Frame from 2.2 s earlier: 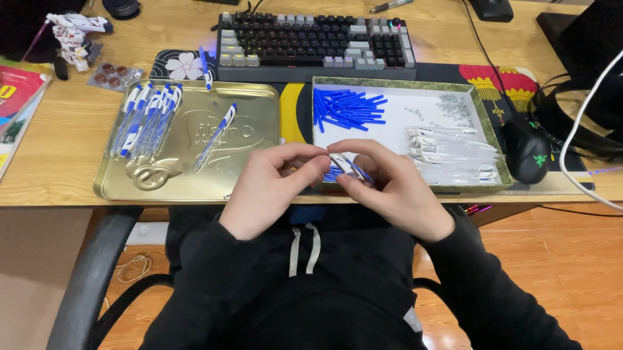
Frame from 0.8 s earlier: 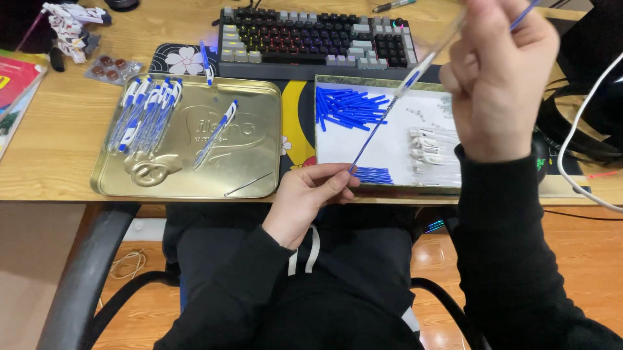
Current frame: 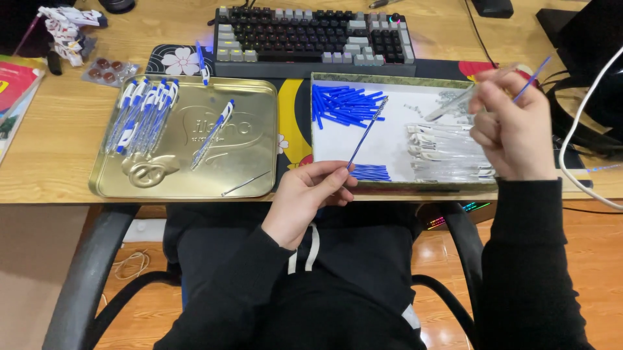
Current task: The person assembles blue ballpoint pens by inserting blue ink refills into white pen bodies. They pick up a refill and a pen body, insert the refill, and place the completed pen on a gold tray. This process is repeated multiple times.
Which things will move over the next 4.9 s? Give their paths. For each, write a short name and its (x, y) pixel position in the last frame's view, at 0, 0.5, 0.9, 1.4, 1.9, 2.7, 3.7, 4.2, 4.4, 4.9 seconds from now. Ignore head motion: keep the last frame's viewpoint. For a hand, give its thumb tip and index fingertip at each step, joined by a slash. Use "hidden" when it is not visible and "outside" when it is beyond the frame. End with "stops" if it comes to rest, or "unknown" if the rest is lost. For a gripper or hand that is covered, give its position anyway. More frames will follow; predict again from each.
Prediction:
blue ink refill: (528, 85) (462, 101) (499, 124) (499, 134) (494, 135) (472, 127) (449, 86) (420, 87) (432, 83) (439, 79)
clear pen body with white clip: (456, 102) (438, 78) (466, 122) (473, 138) (465, 141) hidden hidden hidden hidden hidden
small metal spring: (383, 103) (379, 102) (386, 109) (384, 104) (384, 106) (395, 104) (434, 104) hidden hidden hidden
right hand: (478, 87)/(478, 83) (432, 113)/(446, 95) (467, 136)/(468, 132) (476, 148)/(474, 140) (469, 150)/(467, 143) (444, 121)/(422, 115) (433, 103)/(439, 113) (414, 108)/(412, 101) (429, 106)/(429, 99) (420, 91)/(413, 94)

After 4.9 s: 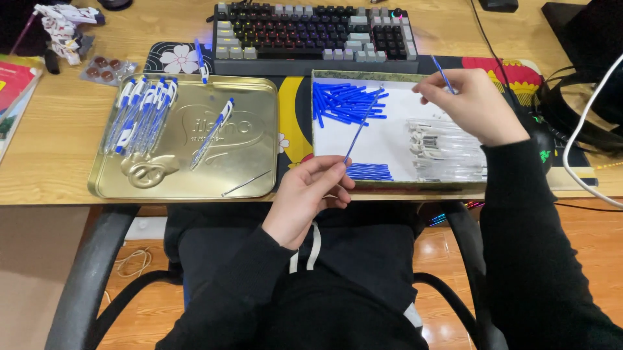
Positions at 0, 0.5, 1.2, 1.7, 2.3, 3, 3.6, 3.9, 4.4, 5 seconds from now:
blue ink refill: (444, 76) (369, 110) (354, 145) (355, 145) (351, 148) (350, 150) (530, 81) (517, 100) (521, 100) (607, 49)
blue ink refill: (362, 125) (362, 123) (338, 154) (340, 154) (341, 160) (341, 166) hidden hidden hidden hidden
clear pen body with white clip: (212, 135) (212, 135) (212, 135) (212, 135) (212, 135) (212, 135) (212, 135) (231, 119) (222, 131) (216, 100)
blue pen clicker: (232, 101) (232, 101) (232, 101) (232, 101) (232, 101) (232, 101) (232, 101) (237, 102) (229, 106) (215, 59)
blue ink refill: (209, 140) (209, 140) (209, 140) (209, 140) (209, 140) (209, 140) (213, 138) (214, 138) (216, 136) (210, 103)
left hand: (342, 166)/(348, 160) (345, 174)/(360, 175) (351, 184)/(367, 183) (350, 184)/(366, 184) (354, 184)/(373, 183) (276, 132)/(289, 124) (241, 142)/(229, 121) (243, 140)/(234, 123) (221, 139)/(210, 128) (207, 117)/(198, 90)
right hand: (424, 89)/(417, 92) (359, 124)/(351, 109) (345, 157)/(343, 156) (349, 161)/(347, 158) (351, 161)/(353, 158) (342, 170)/(341, 162) (527, 88)/(524, 107) (514, 107)/(512, 115) (519, 105)/(522, 120) (596, 57)/(569, 50)

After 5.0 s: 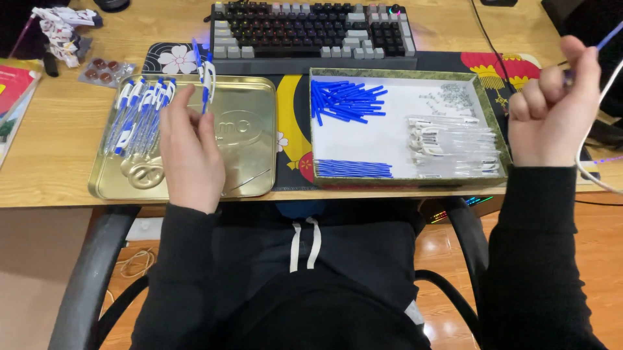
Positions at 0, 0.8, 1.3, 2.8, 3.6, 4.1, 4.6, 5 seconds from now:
blue ink refill: (602, 43) (357, 138) (351, 144) (380, 112) (372, 102) (318, 110) (317, 106) (322, 109)
clear pen body with white clip: (206, 95) (313, 143) (294, 142) (328, 174) (358, 202) (335, 197) stops
blue pen clicker: (209, 57) (276, 100) (260, 101) (347, 124) (355, 110) hidden hidden hidden
blue ink refill: (205, 102) (317, 155) (306, 149) (325, 191) (346, 217) (333, 215) stops
left hand: (203, 116)/(194, 89) (304, 137)/(302, 125) (294, 133)/(290, 127) (345, 168)/(336, 160) (362, 193)/(366, 187) (352, 187)/(357, 183) stops
right hand: (590, 52)/(564, 45) (336, 134)/(317, 131) (332, 141)/(312, 135) (348, 128)/(337, 129) (349, 113)/(347, 105) (323, 120)/(322, 118) (326, 126)/(325, 118) (336, 121)/(333, 118)

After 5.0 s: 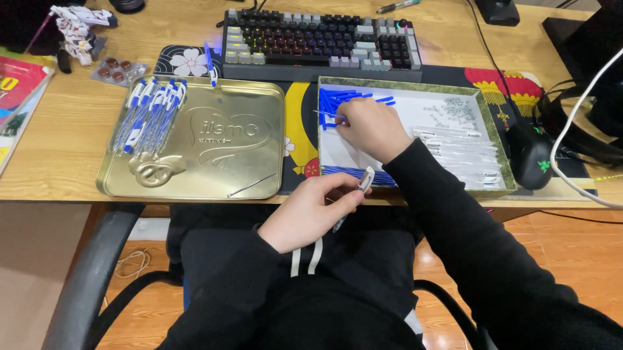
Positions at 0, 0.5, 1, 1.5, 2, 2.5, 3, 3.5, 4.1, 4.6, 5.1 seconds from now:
blue ink refill: (330, 115) (337, 111) (359, 119) (343, 143) (390, 69) (386, 37) (522, 20) (524, 91) (497, 138) (477, 152) (482, 153)
clear pen body with white clip: (355, 197) (358, 201) (340, 164) (298, 137) (330, 105) (340, 66) (458, 52) (492, 106) (465, 159) (454, 174) (450, 176)
blue ink refill: (342, 220) (343, 224) (345, 168) (303, 141) (330, 106) (322, 114) (326, 98) (312, 85) (311, 83) (311, 84) (321, 91)
small metal spring: hidden hidden hidden hidden hidden hidden (346, 56) (322, 41) (320, 40) (320, 41) (332, 50)
left hand: (360, 194)/(366, 190) (363, 197)/(366, 190) (334, 161)/(330, 131) (280, 124)/(281, 106) (282, 129)/(292, 125) (311, 150)/(319, 147) (309, 147)/(318, 146) (302, 142)/(316, 143) (301, 142)/(315, 143) (302, 140)/(316, 143) (308, 145)/(322, 149)
right hand: (343, 127)/(340, 123) (343, 122)/(346, 125) (346, 128)/(338, 144) (327, 158)/(314, 146) (354, 87)/(346, 87) (346, 56)/(335, 60) (478, 3)/(472, 18) (485, 100)/(487, 111) (470, 161)/(474, 162) (459, 178)/(458, 177) (463, 177)/(463, 177)

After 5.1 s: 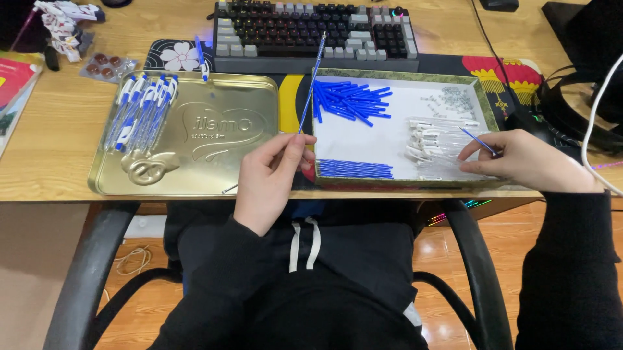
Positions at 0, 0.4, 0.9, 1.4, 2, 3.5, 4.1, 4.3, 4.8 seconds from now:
blue ink refill: (480, 143) (493, 112) (417, 76) (474, 88) (480, 63) (344, 147) (355, 133) (357, 134) (361, 134)
blue ink refill: (312, 84) (336, 97) (356, 128) (355, 119) (349, 103) (336, 163) hidden hidden hidden
small metal spring: (322, 41) (354, 56) (387, 98) (462, 104) hidden hidden hidden hidden hidden
clear pen body with white clip: hidden hidden hidden hidden hidden hidden hidden (164, 99) (191, 107)
left hand: (301, 139)/(316, 144) (315, 151)/(328, 154) (328, 164)/(338, 160) (324, 160)/(335, 157) (323, 156)/(331, 148) (321, 160)/(328, 153) (219, 130)/(202, 118) (191, 126)/(179, 114) (177, 130)/(170, 114)
right hand: (460, 168)/(461, 168) (468, 124)/(456, 133) (385, 91)/(375, 101) (460, 102)/(475, 120) (447, 74)/(442, 98) (339, 160)/(335, 157) (350, 140)/(345, 140) (354, 140)/(349, 141) (357, 139)/(351, 142)

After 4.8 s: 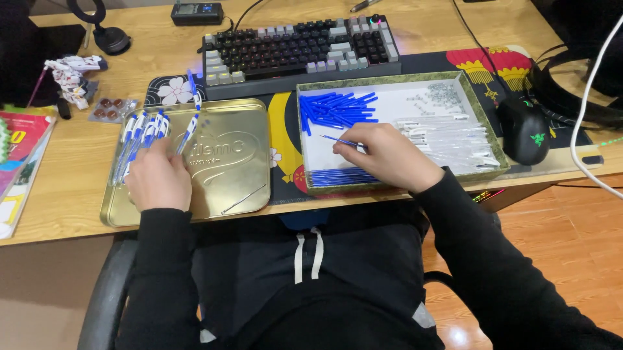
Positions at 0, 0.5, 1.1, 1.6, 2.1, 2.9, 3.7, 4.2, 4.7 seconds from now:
blue ink refill: (344, 142) (326, 121) (350, 120) (346, 126) (326, 160) (329, 159) (338, 135) (327, 131) (367, 101)
clear pen body with white clip: (187, 136) (282, 139) (257, 133) (276, 145) (272, 166) (280, 155) (296, 171) (304, 172) (321, 195)
blue pen clicker: (199, 110) (307, 105) (252, 102) (279, 113) (260, 122) (241, 132) (266, 129) (315, 145) (334, 147)
left hand: (176, 158)/(169, 144) (275, 159)/(279, 131) (268, 145)/(285, 165) (283, 146)/(301, 153) (268, 145)/(281, 136) (269, 147)/(275, 138) (290, 155)/(289, 141) (321, 169)/(308, 158) (332, 179)/(333, 166)
right hand: (340, 147)/(336, 151) (324, 130)/(311, 134) (329, 124)/(322, 146) (325, 128)/(310, 141) (298, 158)/(277, 156) (301, 160)/(286, 152) (308, 142)/(291, 149) (303, 151)/(303, 145) (332, 125)/(326, 126)

